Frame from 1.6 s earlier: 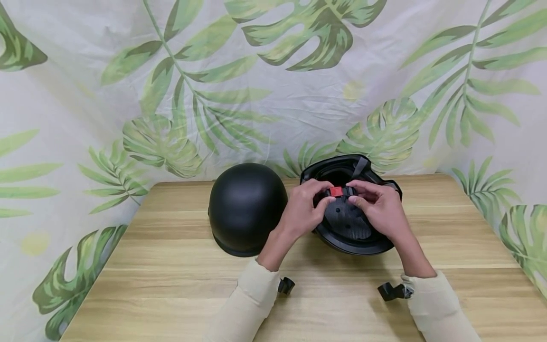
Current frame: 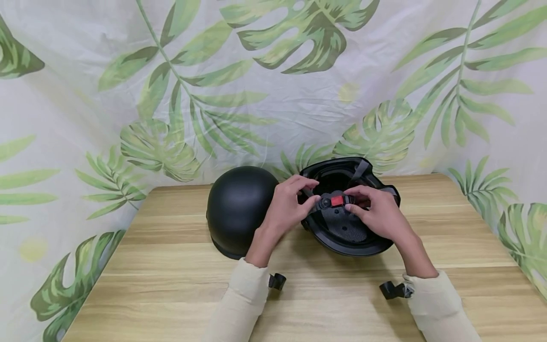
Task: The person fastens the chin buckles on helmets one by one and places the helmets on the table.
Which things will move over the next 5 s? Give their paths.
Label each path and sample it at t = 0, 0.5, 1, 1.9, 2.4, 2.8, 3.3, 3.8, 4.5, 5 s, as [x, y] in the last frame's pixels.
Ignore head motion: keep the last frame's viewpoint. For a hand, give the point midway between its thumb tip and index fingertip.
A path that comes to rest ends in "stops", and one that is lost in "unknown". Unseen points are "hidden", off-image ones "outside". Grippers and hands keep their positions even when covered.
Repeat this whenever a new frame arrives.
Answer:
black helmet with chin strap: [350, 206] [349, 205] [348, 207] [351, 206] [343, 203] [339, 200] [337, 198] [335, 196] [334, 195] [329, 194]
left hand: [308, 191] [301, 186] [291, 182] [297, 183] [294, 181] [294, 179] [296, 183] [296, 179] stops
right hand: [334, 201] [341, 195] [373, 182] [370, 192] [367, 194] [368, 196] [366, 195] [363, 199] [359, 204] [353, 209]

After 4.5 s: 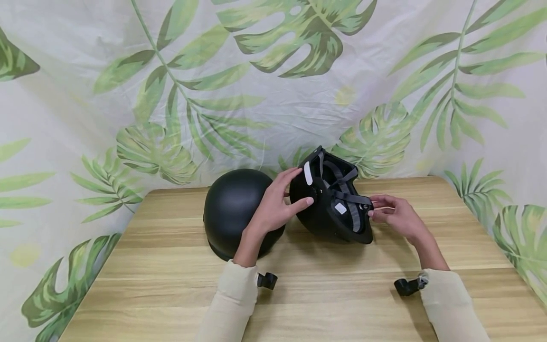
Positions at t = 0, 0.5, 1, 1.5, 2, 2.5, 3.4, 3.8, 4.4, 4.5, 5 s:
right hand: [356, 206] [350, 211] [347, 213] [349, 213] [350, 213] [352, 203] [338, 186] [329, 187] [332, 183] [333, 182] [351, 172]

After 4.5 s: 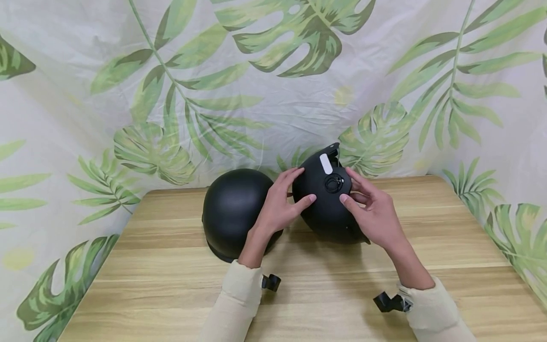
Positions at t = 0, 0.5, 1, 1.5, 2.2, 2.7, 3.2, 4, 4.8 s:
black helmet with chin strap: [328, 196] [331, 193] [332, 193] [340, 195] [343, 194] [340, 197] [339, 198] [339, 205] [346, 207]
left hand: [299, 182] [291, 176] [289, 177] [300, 182] [301, 185] [299, 183] [295, 185] [298, 187] [305, 192]
right hand: [333, 182] [350, 172] [354, 170] [368, 171] [373, 170] [363, 174] [361, 178] [359, 183] [367, 183]

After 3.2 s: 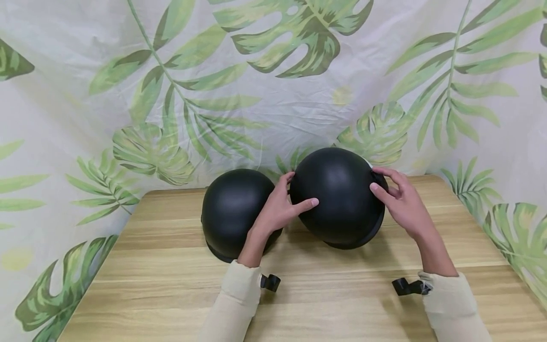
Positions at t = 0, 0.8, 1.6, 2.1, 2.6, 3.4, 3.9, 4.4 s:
black helmet with chin strap: [338, 198] [338, 205] [345, 206] [349, 208] [351, 211] [346, 207] [342, 205] [340, 207]
left hand: [293, 185] [297, 187] [304, 192] [312, 194] [318, 199] [313, 196] [307, 195] [305, 195]
right hand: [359, 178] [358, 182] [365, 183] [370, 186] [371, 187] [367, 185] [362, 186] [361, 189]

